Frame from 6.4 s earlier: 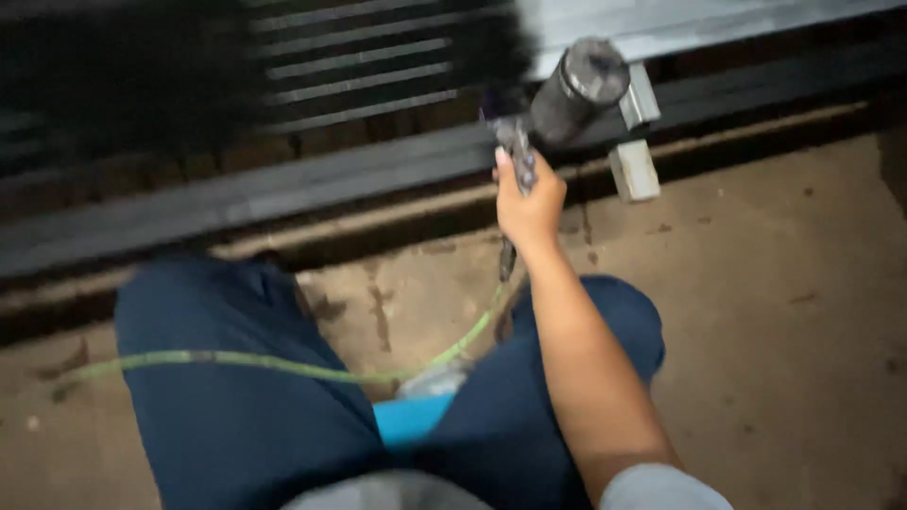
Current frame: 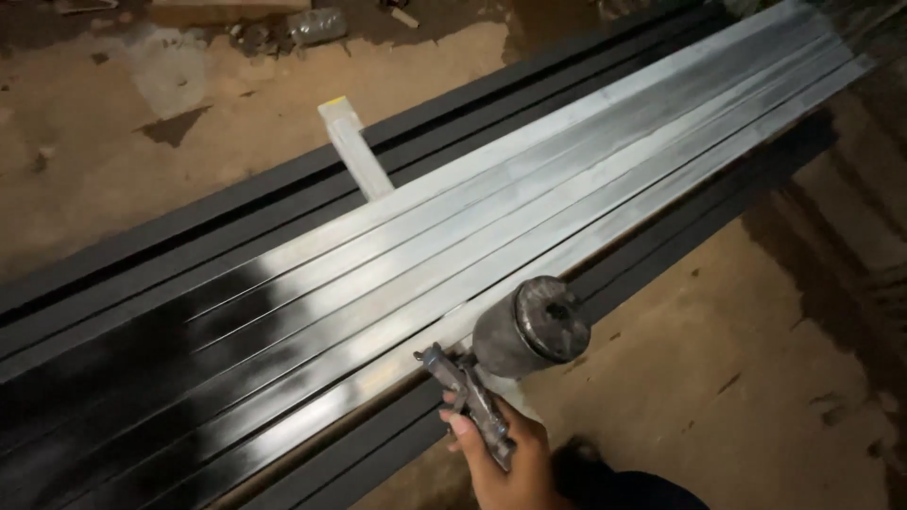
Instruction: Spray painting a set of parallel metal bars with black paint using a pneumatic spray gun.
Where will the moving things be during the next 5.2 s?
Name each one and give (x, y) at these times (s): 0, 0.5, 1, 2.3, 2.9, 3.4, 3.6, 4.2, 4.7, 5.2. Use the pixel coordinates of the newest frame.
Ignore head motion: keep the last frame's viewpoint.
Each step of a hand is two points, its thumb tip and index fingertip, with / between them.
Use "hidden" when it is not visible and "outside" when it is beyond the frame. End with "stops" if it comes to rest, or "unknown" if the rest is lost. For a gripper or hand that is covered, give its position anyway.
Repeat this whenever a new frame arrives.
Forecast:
metal spray gun with paint cup: (496, 361) (551, 347) (632, 266) (622, 295) (619, 296) (562, 303) (538, 306) (519, 320) (521, 325) (521, 317)
right hand: (459, 414)/(451, 391) (504, 391)/(500, 370) (576, 302)/(571, 295) (583, 336)/(583, 336) (583, 328)/(590, 342) (534, 342)/(541, 353) (518, 349)/(524, 358) (504, 368)/(513, 350) (508, 370)/(498, 345) (507, 355)/(495, 338)

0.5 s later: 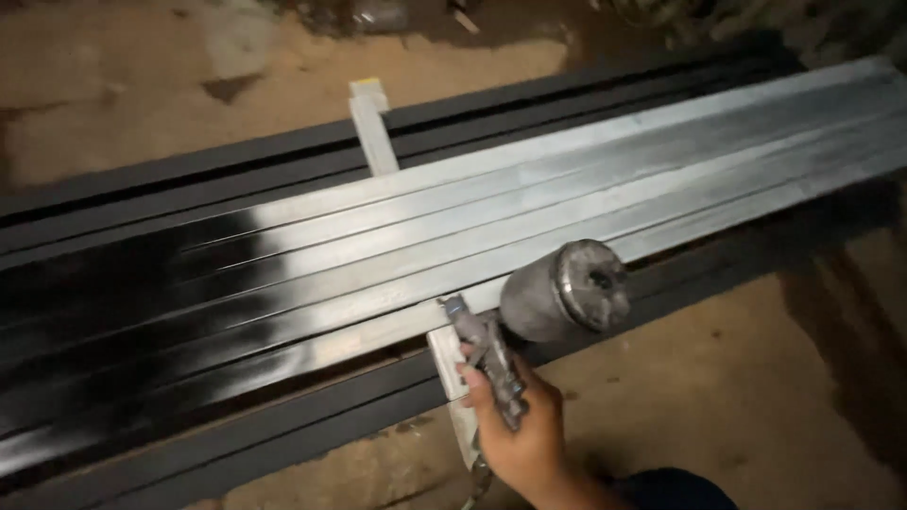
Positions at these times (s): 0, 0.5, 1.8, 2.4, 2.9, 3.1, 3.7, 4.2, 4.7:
metal spray gun with paint cup: (522, 326) (602, 243) (595, 273) (592, 275) (535, 283) (511, 286) (492, 300) (494, 306) (494, 297)
green air hose: (471, 503) outside (427, 491) (426, 505) (416, 506) stops
right hand: (474, 371)/(470, 350) (546, 281)/(542, 274) (556, 315)/(557, 316) (557, 308)/(564, 322) (508, 323)/(515, 334) (492, 330)/(498, 339) (477, 349)/(487, 330) (482, 351)/(471, 326) (480, 336)/(468, 319)

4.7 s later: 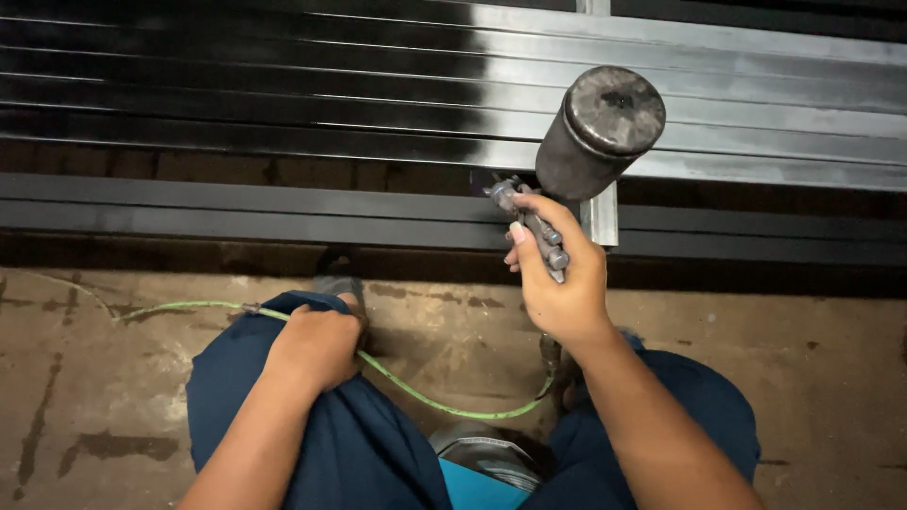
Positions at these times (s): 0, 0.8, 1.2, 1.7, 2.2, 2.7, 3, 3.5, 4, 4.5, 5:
metal spray gun with paint cup: (556, 184) (571, 176) (621, 176) (716, 186) (780, 203) (725, 194) (680, 182) (594, 172) (566, 175) (629, 180) (702, 194)
green air hose: (394, 380) (395, 379) (403, 374) (424, 373) (432, 372) (424, 376) (417, 377) (405, 378) (402, 376) (409, 374) (419, 376)
left hand: (350, 351)/(347, 353) (355, 350)/(346, 353) (364, 353)/(352, 349) (382, 351)/(368, 340) (396, 355)/(377, 336) (393, 355)/(375, 335) (385, 356)/(368, 336) (378, 358)/(359, 343) (371, 355)/(355, 344) (377, 355)/(362, 338) (386, 353)/(373, 327)
right hand: (522, 227)/(514, 202) (538, 212)/(531, 184) (583, 207)/(581, 180) (667, 210)/(670, 180) (734, 221)/(740, 195) (682, 219)/(687, 189) (640, 212)/(640, 183) (563, 210)/(557, 181) (539, 216)/(530, 189) (596, 215)/(595, 187) (661, 220)/(667, 190)

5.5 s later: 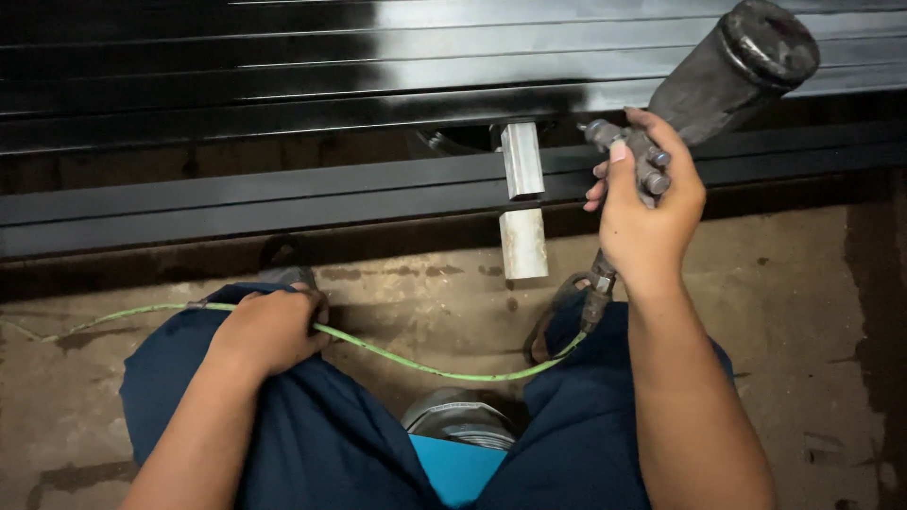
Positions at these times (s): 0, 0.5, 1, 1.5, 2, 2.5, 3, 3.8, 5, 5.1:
metal spray gun with paint cup: (666, 120) (665, 117) (604, 117) (546, 112) (472, 116) (535, 115) (599, 94) (476, 99) (570, 82) (587, 81)
green air hose: (374, 350) (371, 350) (365, 354) (354, 358) (347, 360) (354, 357) (358, 352) (357, 356) (365, 346) (365, 346)
left hand: (330, 337)/(315, 313) (331, 338)/(318, 311) (327, 341)/(312, 319) (317, 344)/(301, 326) (313, 345)/(294, 334) (317, 342)/(301, 324) (320, 339)/(308, 315) (314, 340)/(300, 326) (323, 335)/(307, 330) (325, 333)/(311, 329)
right hand: (626, 147)/(631, 116) (623, 147)/(627, 116) (571, 151)/(567, 119) (517, 150)/(509, 117) (450, 163)/(436, 130) (505, 153)/(499, 118) (566, 120)/(564, 85) (454, 129)/(442, 96) (536, 106)/(531, 78) (551, 102)/(548, 74)

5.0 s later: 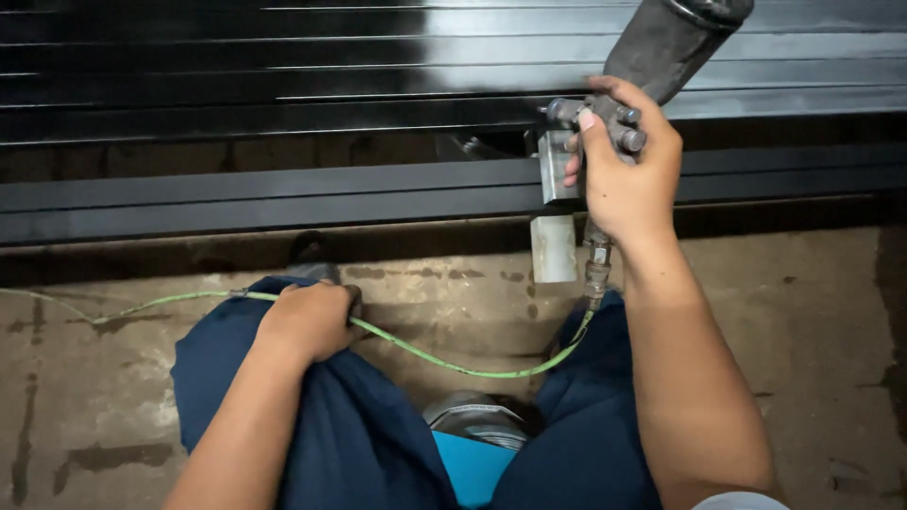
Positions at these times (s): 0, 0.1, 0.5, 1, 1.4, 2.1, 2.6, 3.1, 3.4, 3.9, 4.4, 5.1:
metal spray gun with paint cup: (624, 89) (640, 89) (700, 86) (712, 80) (662, 74) (563, 77) (508, 75) (480, 77) (516, 74) (598, 76) (655, 79) (722, 77)
green air hose: (397, 341) (398, 341) (402, 334) (405, 333) (400, 338) (392, 343) (383, 345) (379, 346) (383, 344) (394, 341) (401, 337) (409, 330)
left hand: (357, 328)/(342, 322) (360, 326)/(345, 322) (361, 325)/(348, 322) (363, 323)/(351, 318) (360, 326)/(348, 316) (349, 330)/(344, 323) (332, 331)/(335, 326) (325, 330)/(330, 318) (335, 332)/(334, 319) (355, 327)/(346, 319) (360, 327)/(352, 317) (365, 324)/(357, 313)
right hand: (588, 111)/(585, 85) (603, 108)/(601, 81) (661, 105)/(662, 76) (677, 93)/(678, 64) (629, 92)/(627, 65) (535, 94)/(532, 69) (483, 94)/(473, 63) (462, 95)/(451, 68) (492, 92)/(484, 63) (571, 90)/(567, 62) (626, 93)/(624, 63) (696, 88)/(699, 57)

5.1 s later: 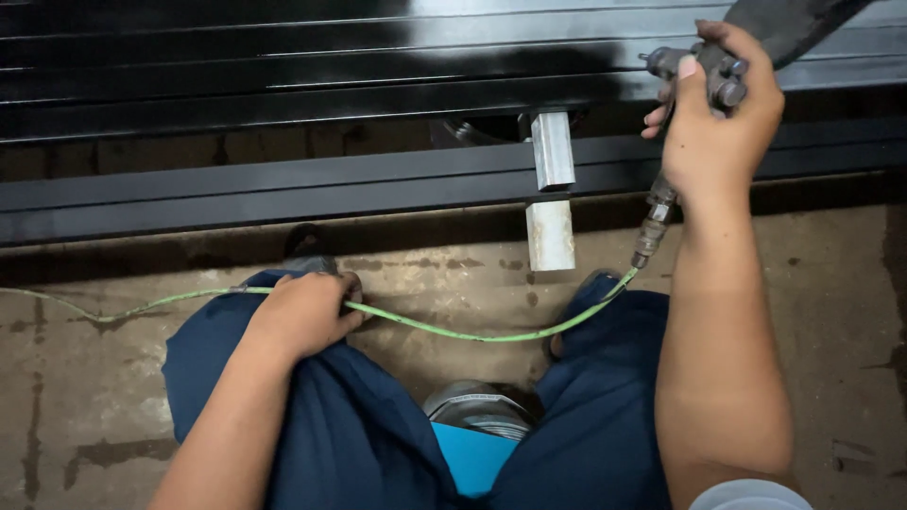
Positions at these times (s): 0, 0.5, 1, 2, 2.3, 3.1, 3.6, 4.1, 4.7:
metal spray gun with paint cup: (723, 50) (667, 46) (698, 69) (691, 84) (738, 56) (582, 45) (522, 48) (468, 45) (585, 35)
green air hose: (405, 322) (399, 325) (402, 326) (404, 331) (412, 319) (392, 331) (386, 333) (383, 334) (393, 331)
left hand: (360, 316)/(352, 306) (355, 318)/(349, 309) (358, 319)/(350, 309) (361, 319)/(355, 310) (372, 316)/(358, 297) (344, 324)/(338, 311) (343, 325)/(338, 312) (337, 317)/(336, 309) (359, 323)/(344, 313)
right hand: (695, 62)/(698, 29) (643, 55)/(641, 24) (657, 78)/(655, 47) (658, 100)/(661, 67) (713, 63)/(720, 31) (561, 46)/(558, 21) (497, 53)/(493, 22) (440, 41)/(445, 33) (547, 56)/(543, 24)

